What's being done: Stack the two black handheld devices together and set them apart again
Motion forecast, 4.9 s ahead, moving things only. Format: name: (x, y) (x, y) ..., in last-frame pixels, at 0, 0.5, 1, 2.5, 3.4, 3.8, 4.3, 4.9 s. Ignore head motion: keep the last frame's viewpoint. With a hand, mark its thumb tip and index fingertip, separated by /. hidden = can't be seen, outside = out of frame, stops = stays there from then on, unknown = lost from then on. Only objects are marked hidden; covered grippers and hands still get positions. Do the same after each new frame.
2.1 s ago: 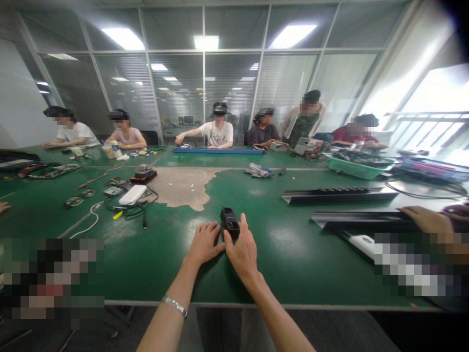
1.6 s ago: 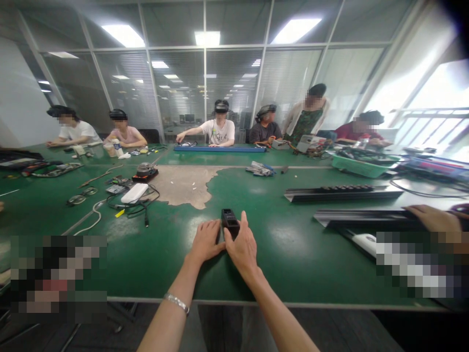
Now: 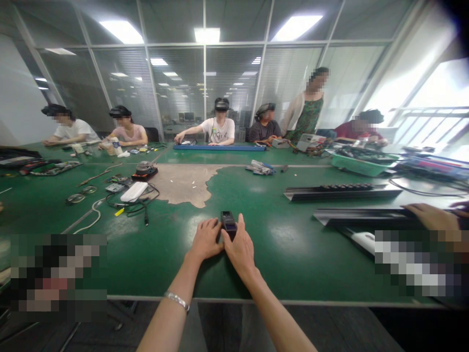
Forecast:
black handheld device casing: (229, 225) (237, 216) (247, 221) (248, 225) (247, 223) (234, 222) stops
right hand: (226, 230)/(241, 214) (235, 222)/(253, 207) (246, 226)/(262, 213) (244, 234)/(261, 219) (248, 227)/(264, 215) (235, 227)/(249, 212) (232, 228)/(246, 212) (230, 228)/(244, 212)

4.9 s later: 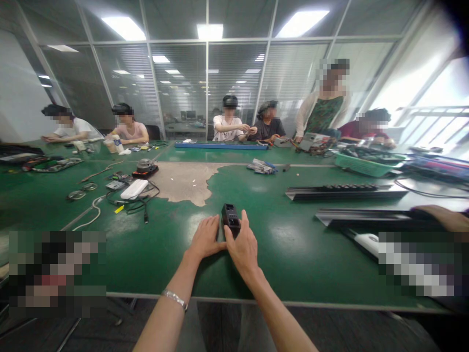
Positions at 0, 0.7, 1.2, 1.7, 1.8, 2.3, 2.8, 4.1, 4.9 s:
black handheld device casing: (232, 219) (231, 219) (230, 224) (229, 224) (229, 225) (229, 225) (229, 222) (246, 224) (248, 225)
right hand: (229, 227)/(244, 211) (229, 225)/(242, 210) (226, 230)/(243, 214) (226, 232)/(240, 218) (225, 232)/(240, 218) (223, 233)/(243, 217) (226, 228)/(244, 213) (244, 232)/(262, 218) (245, 233)/(262, 219)

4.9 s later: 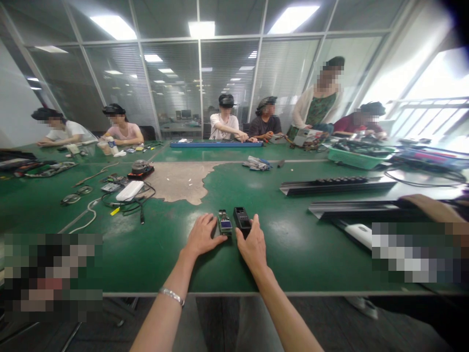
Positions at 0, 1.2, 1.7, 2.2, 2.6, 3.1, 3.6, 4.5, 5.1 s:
black handheld device casing: (243, 221) (237, 216) (228, 217) (225, 217) (224, 221) stops
left hand: (227, 239)/(220, 219) (226, 240)/(221, 221) (225, 239)/(221, 222) (222, 239)/(221, 223) (219, 239)/(219, 218) stops
right hand: (240, 229)/(256, 215) (236, 221)/(254, 208) (226, 222)/(242, 207) (222, 223)/(236, 208) (222, 228)/(236, 211) (220, 230)/(234, 215) stops

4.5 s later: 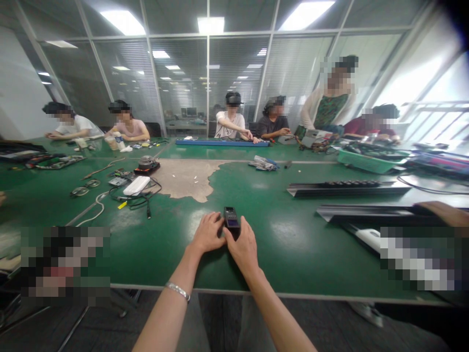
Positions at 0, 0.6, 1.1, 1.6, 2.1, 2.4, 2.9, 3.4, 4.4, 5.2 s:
black handheld device casing: (232, 221) (231, 221) (234, 216) (250, 215) (249, 220) (249, 221) (250, 221) (250, 221) (244, 216) (231, 220)
left hand: (225, 236)/(227, 219) (224, 236)/(226, 216) (228, 239)/(228, 219) (235, 240)/(226, 217) (232, 237)/(227, 217) (231, 237)/(227, 218) (233, 239)/(227, 217) (232, 238)/(227, 217) (232, 238)/(227, 219) (228, 237)/(227, 218)
right hand: (227, 228)/(240, 217) (227, 227)/(238, 216) (230, 223)/(243, 211) (247, 221)/(260, 210) (247, 225)/(258, 215) (246, 228)/(260, 216) (247, 229)/(264, 216) (248, 229)/(261, 216) (244, 221)/(255, 208) (230, 224)/(238, 212)

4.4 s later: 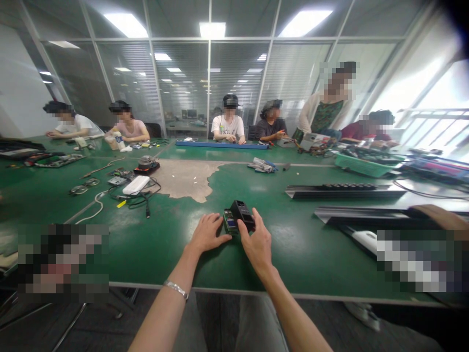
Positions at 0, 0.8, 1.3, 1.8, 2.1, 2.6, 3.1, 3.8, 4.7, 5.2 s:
black handheld device casing: (243, 216) (230, 220) (230, 221) (231, 222) (230, 221) (231, 220) (237, 213) (247, 220) stops
right hand: (242, 221)/(254, 208) (229, 224)/(237, 212) (226, 229)/(236, 217) (223, 229)/(240, 213) (225, 228)/(240, 213) (227, 225)/(242, 211) (233, 219)/(252, 204) (245, 227)/(261, 213) (244, 232)/(261, 216) (244, 231)/(261, 216)

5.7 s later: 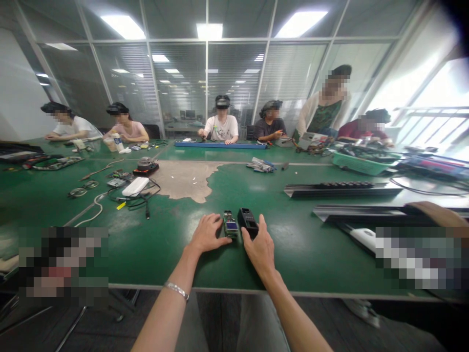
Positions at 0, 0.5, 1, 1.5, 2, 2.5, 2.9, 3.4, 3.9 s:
black handheld device casing: (247, 222) (238, 217) (230, 219) (230, 223) (231, 223) (230, 224) (230, 223) (230, 222) (238, 214)
left hand: (232, 242)/(226, 221) (232, 242)/(226, 221) (227, 239)/(226, 222) (225, 240)/(224, 217) (227, 240)/(226, 218) (225, 239)/(226, 219) (222, 239)/(226, 220) (223, 238)/(226, 220) (233, 244)/(226, 220)
right hand: (246, 228)/(262, 215) (235, 223)/(253, 208) (228, 223)/(243, 208) (227, 233)/(241, 216) (227, 232)/(244, 217) (227, 233)/(242, 218) (224, 231)/(241, 216) (227, 229)/(240, 217) (235, 220)/(251, 208)

